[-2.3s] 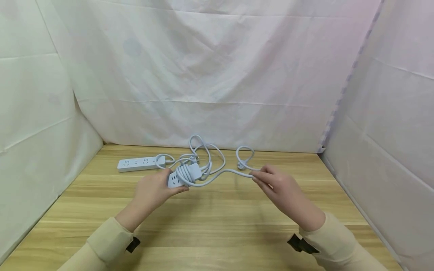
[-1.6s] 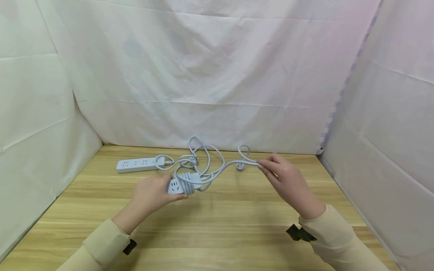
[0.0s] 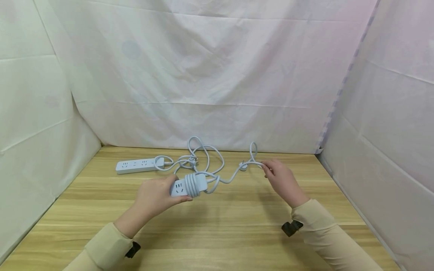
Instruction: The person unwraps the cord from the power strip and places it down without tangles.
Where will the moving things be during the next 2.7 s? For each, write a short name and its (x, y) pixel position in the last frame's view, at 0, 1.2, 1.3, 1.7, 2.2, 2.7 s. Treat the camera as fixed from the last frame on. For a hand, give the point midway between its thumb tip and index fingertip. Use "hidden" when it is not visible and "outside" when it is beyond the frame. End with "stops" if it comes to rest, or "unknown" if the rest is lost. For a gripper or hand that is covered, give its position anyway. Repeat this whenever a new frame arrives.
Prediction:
white power strip with cord: (183, 187) (188, 178) (187, 178) (190, 177) (193, 174) (195, 170)
left hand: (182, 194) (188, 179) (188, 179) (190, 184) (193, 182) (196, 177)
right hand: (262, 167) (251, 169) (248, 171) (239, 176) (230, 178) (219, 178)

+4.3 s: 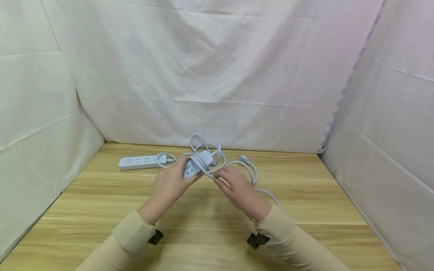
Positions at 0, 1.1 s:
white power strip with cord: (193, 168) (189, 179)
left hand: (197, 168) (196, 177)
right hand: (214, 182) (224, 168)

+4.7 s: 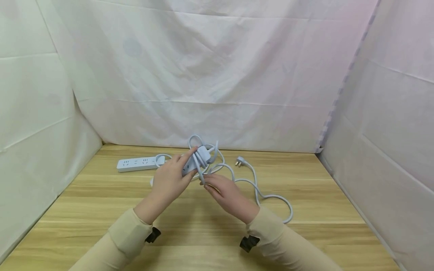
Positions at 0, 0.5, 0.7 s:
right hand: (201, 186) (210, 183) (212, 181)

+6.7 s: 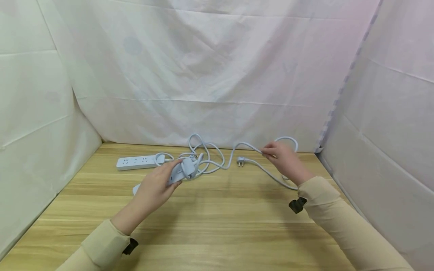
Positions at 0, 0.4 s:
right hand: (263, 154) (262, 171)

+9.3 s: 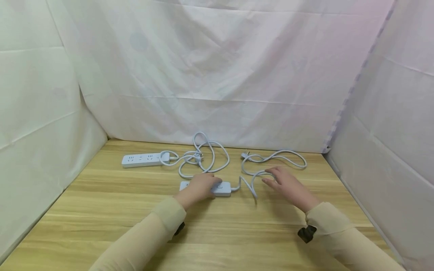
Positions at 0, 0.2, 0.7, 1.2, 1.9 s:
white power strip with cord: (205, 188) (209, 188) (219, 186) (226, 182) (235, 177)
left hand: (218, 191) (222, 191) (230, 189) (236, 185) (245, 178)
right hand: (265, 177) (260, 188) (256, 198) (262, 192) (268, 184)

